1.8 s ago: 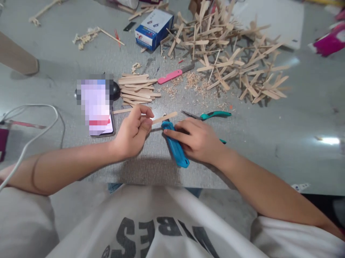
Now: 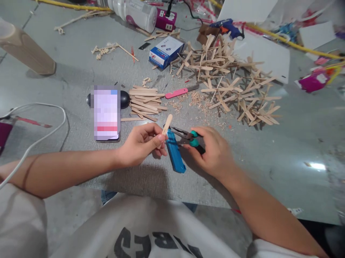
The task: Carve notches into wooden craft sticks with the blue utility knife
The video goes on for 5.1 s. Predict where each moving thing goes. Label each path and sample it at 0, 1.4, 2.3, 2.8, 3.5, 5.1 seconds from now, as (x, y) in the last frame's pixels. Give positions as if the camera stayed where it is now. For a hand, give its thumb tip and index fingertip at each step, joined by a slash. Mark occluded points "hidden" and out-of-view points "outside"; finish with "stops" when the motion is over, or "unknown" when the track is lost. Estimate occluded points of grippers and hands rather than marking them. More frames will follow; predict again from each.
blue utility knife: (175, 150) (175, 150) (175, 150) (175, 150) (175, 150) (229, 187)
green-handled needle-nose pliers: (194, 139) (188, 145) (190, 146) (190, 146) (195, 140) (194, 132)
wooden craft stick: (165, 129) (167, 143) (175, 150) (171, 129) (166, 126) (162, 140)
left hand: (172, 136)/(162, 140) (174, 152)/(164, 153) (164, 145)/(166, 151) (163, 133)/(163, 138) (164, 130)/(160, 134) (161, 134)/(155, 139)
right hand: (185, 143)/(188, 131) (181, 152)/(180, 136) (185, 152)/(181, 142) (184, 149)/(181, 139) (188, 141)/(189, 133) (195, 171)/(188, 156)

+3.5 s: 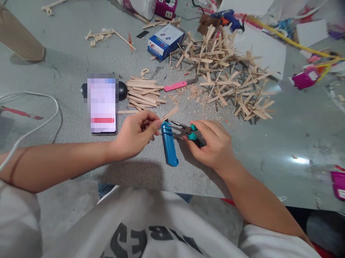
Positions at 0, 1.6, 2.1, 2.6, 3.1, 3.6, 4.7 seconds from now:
blue utility knife: (169, 143) (226, 177) (217, 140) (227, 147) (206, 152) (203, 155) hidden
green-handled needle-nose pliers: (193, 133) (192, 126) stops
wooden craft stick: (165, 118) (160, 133) (159, 138) (159, 138) (160, 139) (161, 139) (165, 137)
left hand: (162, 123)/(158, 126) (160, 126)/(153, 132) (160, 132)/(159, 138) (159, 131)/(161, 137) (159, 131)/(161, 134) (158, 133)/(159, 131) (158, 132)/(161, 136)
right hand: (186, 134)/(188, 126) (193, 162)/(186, 149) (198, 139)/(209, 140) (226, 145)/(196, 136) (181, 149)/(180, 144) (180, 151)/(178, 146) unknown

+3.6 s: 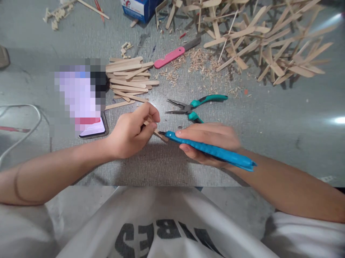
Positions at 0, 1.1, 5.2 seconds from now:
blue utility knife: (209, 150) hidden (205, 159)
wooden craft stick: (157, 133) (163, 129) (160, 131)
left hand: (152, 125)/(153, 123) (153, 125)/(158, 128) (153, 129)/(154, 131)

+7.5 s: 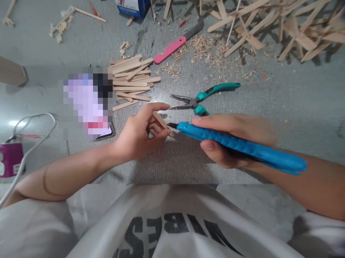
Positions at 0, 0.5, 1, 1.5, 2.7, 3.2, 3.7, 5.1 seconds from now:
blue utility knife: (239, 146) (221, 146) (220, 149) (216, 147) (214, 157) (216, 155) (218, 153) (212, 156)
wooden craft stick: (162, 123) (161, 120) (161, 124) (161, 125) (166, 127) (168, 127) (167, 126) (170, 125)
left hand: (169, 133)/(168, 110) (160, 124)/(164, 117) (157, 120)/(160, 127) (157, 120)/(161, 127) (157, 123)/(164, 125) (157, 124)/(165, 127) stops
right hand: (197, 138)/(185, 127) (191, 138)/(180, 131) (190, 144)/(180, 136) (188, 142)/(175, 139) (191, 148)/(187, 146) unknown

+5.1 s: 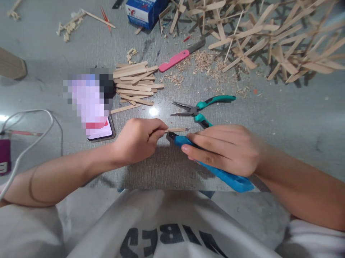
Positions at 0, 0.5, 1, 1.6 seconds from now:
blue utility knife: (211, 162) (218, 154) (228, 148) (208, 162)
right hand: (189, 151)/(185, 150) (192, 145)/(184, 141) (197, 144)/(189, 136) (186, 153)/(181, 149)

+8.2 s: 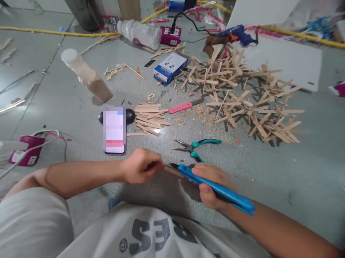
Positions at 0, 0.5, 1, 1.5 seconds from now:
blue utility knife: hidden (200, 205) (209, 201) (203, 203)
wooden craft stick: (169, 169) (163, 173) (164, 173) (165, 167)

